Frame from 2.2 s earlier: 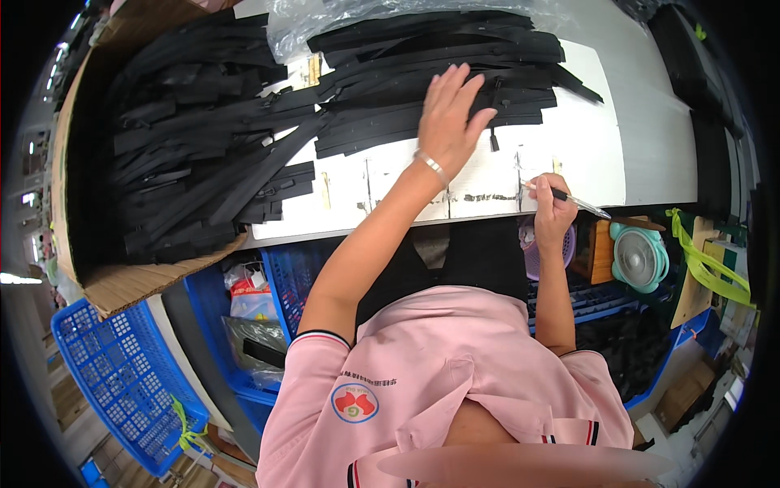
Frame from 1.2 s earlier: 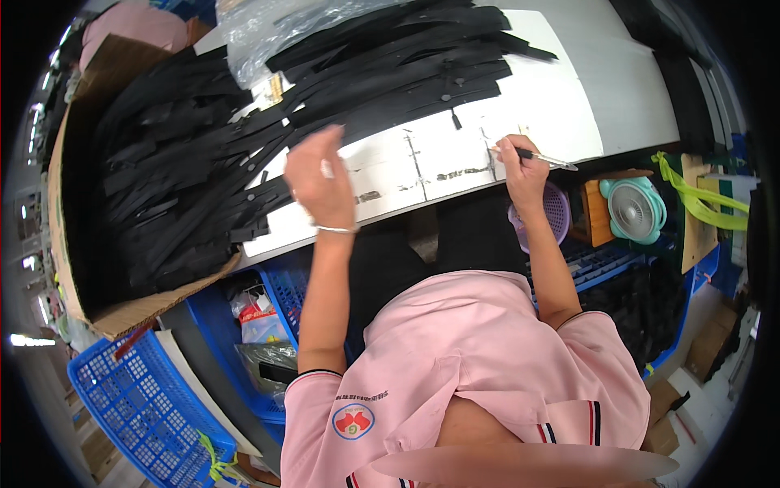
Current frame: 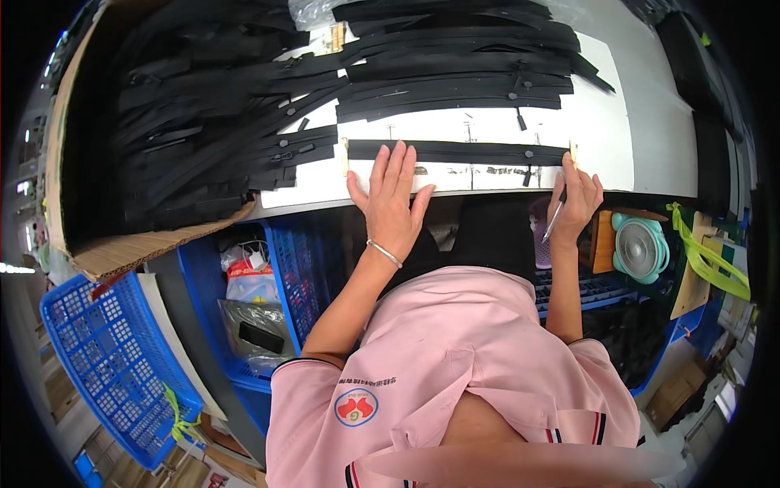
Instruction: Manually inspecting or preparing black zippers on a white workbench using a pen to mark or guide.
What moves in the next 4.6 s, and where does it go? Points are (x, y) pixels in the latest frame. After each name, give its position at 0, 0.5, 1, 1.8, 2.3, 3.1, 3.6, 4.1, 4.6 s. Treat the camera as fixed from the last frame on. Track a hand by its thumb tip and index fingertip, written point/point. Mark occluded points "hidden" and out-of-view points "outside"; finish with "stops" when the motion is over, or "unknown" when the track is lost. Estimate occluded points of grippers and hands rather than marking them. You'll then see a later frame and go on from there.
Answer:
pen with black grip: (558, 207) (555, 199) (446, 135) (439, 142) (518, 140) (517, 142) (496, 141) (576, 150) (570, 152)
left hand: (430, 188)/(411, 151) (410, 190)/(386, 155) (417, 190)/(388, 154) unknown
right hand: (560, 174)/(568, 155) (541, 160)/(543, 145) (404, 139)/(407, 140) (407, 154)/(410, 155) (490, 133)/(484, 136) (481, 137)/(481, 142) (475, 148)/(476, 152) (545, 135)/(539, 138) (541, 139)/(539, 145)

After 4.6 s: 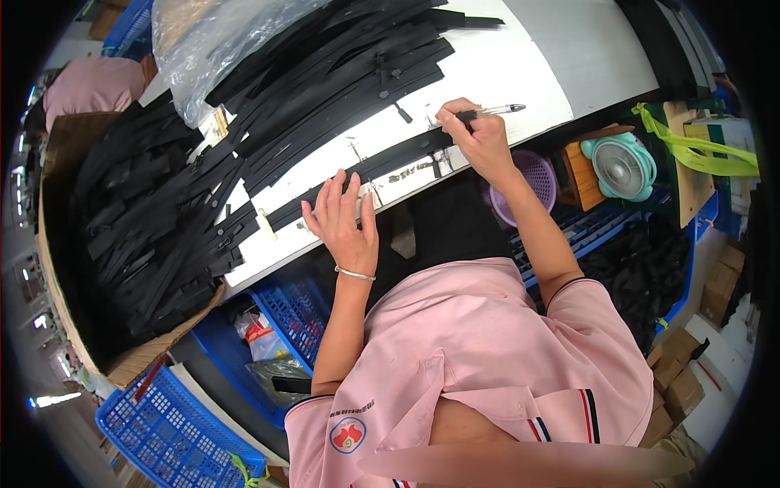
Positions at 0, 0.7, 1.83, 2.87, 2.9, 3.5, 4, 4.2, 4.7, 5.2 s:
pen with black grip: (480, 113) (479, 118) (471, 120) (496, 116) (495, 115) (486, 128) (476, 179) (487, 173) (446, 163) (339, 163)
black zipper: (374, 165) (374, 166) (372, 168) (317, 110) stops
black zipper: hidden hidden hidden hidden hidden (281, 198) (361, 166) stops
right hand: (441, 116)/(444, 123) (444, 116)/(445, 122) (444, 134)/(448, 137) (458, 118)/(457, 123) (458, 118)/(457, 122) (451, 111)/(444, 98) (462, 146)/(461, 122) (476, 143)/(474, 121) (390, 155)/(382, 146) (311, 183)/(319, 183)

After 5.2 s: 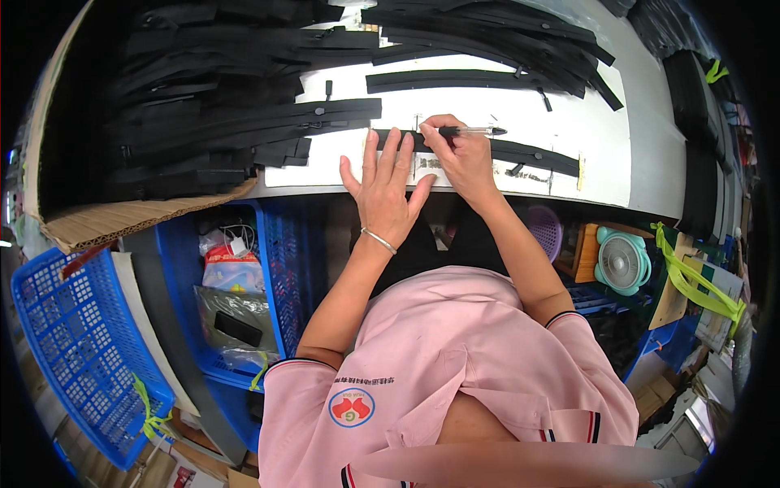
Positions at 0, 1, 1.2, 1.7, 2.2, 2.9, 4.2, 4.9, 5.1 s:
pen with black grip: (463, 131) (503, 141) (535, 140) (525, 131) (518, 124) (583, 135) (583, 135) (589, 134) (581, 142)
black zipper: (478, 146) (475, 148) (475, 148) (479, 146) (481, 142) (491, 137) (487, 136) (479, 135) (484, 145)
left hand: (429, 179)/(409, 139) (427, 179)/(403, 139) (426, 179)/(400, 138) (463, 176)/(457, 139) (474, 149)/(476, 142) (471, 142)/(474, 137) (536, 150)/(535, 143) (542, 147)/(539, 133) (491, 130)/(493, 113)
right hand: (427, 131)/(428, 135) (461, 142)/(457, 146) (503, 131)/(500, 137) (493, 129)/(494, 133) (492, 135)/(490, 139) (559, 131)/(551, 136) (559, 131)/(552, 134) (561, 138)/(554, 139) (567, 139)/(560, 144)

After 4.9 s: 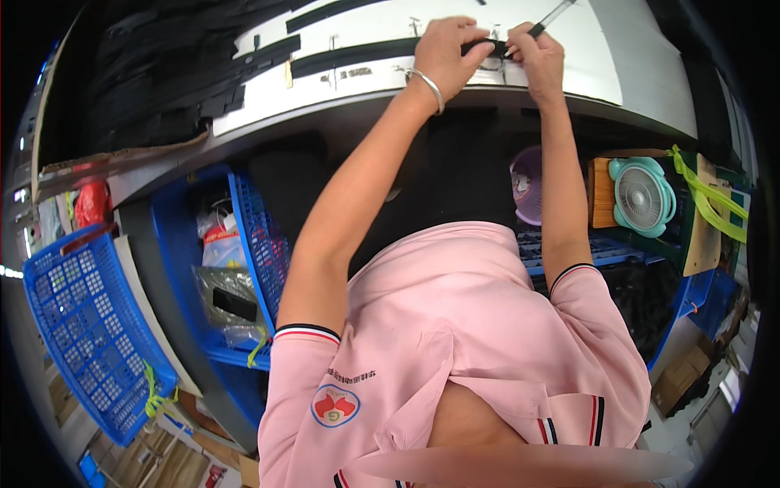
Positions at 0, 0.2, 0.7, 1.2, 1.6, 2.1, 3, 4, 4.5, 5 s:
pen with black grip: (544, 23) (538, 34) (554, 31) (559, 36) (558, 38) (558, 38) (551, 33) (556, 37) (561, 38) (565, 43)
left hand: (488, 43)/(482, 32) (400, 23)/(398, 8) (282, 104)/(280, 93) (295, 113)/(295, 103) (298, 114)/(298, 105) (298, 117)/(300, 106) (359, 163)/(351, 163) (316, 130)/(310, 112) (317, 156)/(311, 158) (320, 158)/(314, 156)
right hand: (514, 35)/(506, 39) (521, 35)/(515, 42) (526, 32)/(521, 43) (526, 37)/(521, 47) (526, 41)/(520, 50) (523, 40)/(516, 50) (524, 32)/(518, 42) (561, 40)/(557, 50) (529, 37)/(521, 45) (523, 39)/(517, 48)

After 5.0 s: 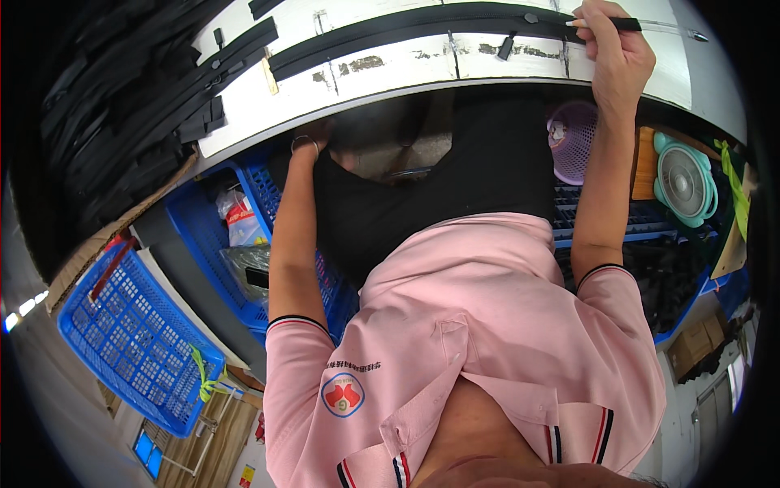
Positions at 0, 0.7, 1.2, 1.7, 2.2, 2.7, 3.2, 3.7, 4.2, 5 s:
pen with black grip: (640, 26) (641, 26) (638, 24) (639, 25) (640, 27) (634, 18) (616, 3) (607, 1) (610, 9) outside
black zipper: hidden hidden hidden hidden hidden hidden hidden hidden (397, 110) outside
left hand: (335, 119)/(328, 117) (336, 133)/(331, 135) (346, 126)/(342, 127) (349, 130)/(345, 131) (349, 130)/(345, 130) (343, 126)/(341, 129) (369, 113)/(344, 96) (383, 87)/(372, 76) (404, 125)/(416, 111) outside
right hand: (583, 6)/(575, 16) (598, 14)/(588, 5) (591, 9)/(582, 2) (591, 12)/(583, 5) (593, 16)/(584, 7) (584, 4)/(576, 15) outside outside outside/(553, 2) outside

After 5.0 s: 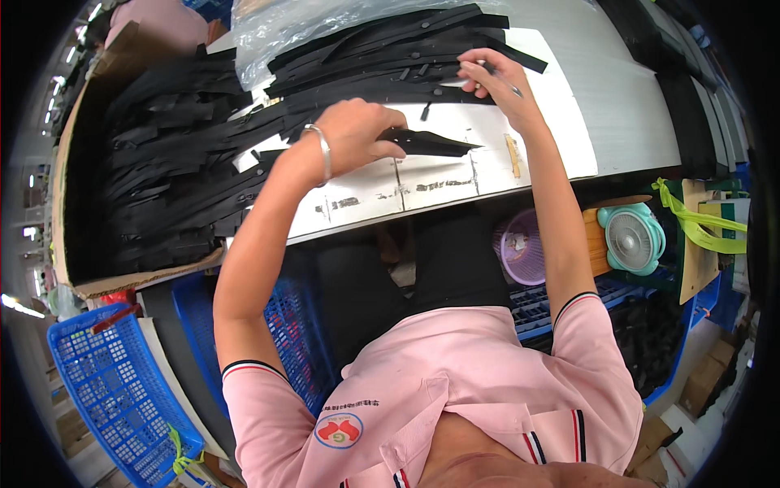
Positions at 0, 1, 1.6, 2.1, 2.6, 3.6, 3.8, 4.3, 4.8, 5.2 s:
pen with black grip: (497, 76) (461, 195) (510, 194) (520, 197) (427, 174) (374, 165) (371, 169) (423, 203) (439, 192) (450, 152)
black zipper: (396, 142) (382, 164) (396, 169) (397, 172) (387, 172) (389, 170) (390, 171) stops
left hand: (399, 154)/(392, 131) (425, 107)/(419, 85) (399, 220)/(382, 175) (356, 225)/(323, 189) (359, 224)/(325, 188) (362, 223)/(329, 187) (361, 224)/(329, 188) (357, 225)/(325, 189) (397, 193)/(392, 171) (399, 183)/(396, 176)
right hand: (464, 65)/(460, 62) (448, 175)/(451, 147) (495, 171)/(494, 152) (508, 172)/(502, 156) (380, 170)/(374, 150) (339, 180)/(343, 179) (340, 187)/(344, 186) (399, 175)/(385, 163) (410, 171)/(399, 154) (410, 158)/(411, 152)

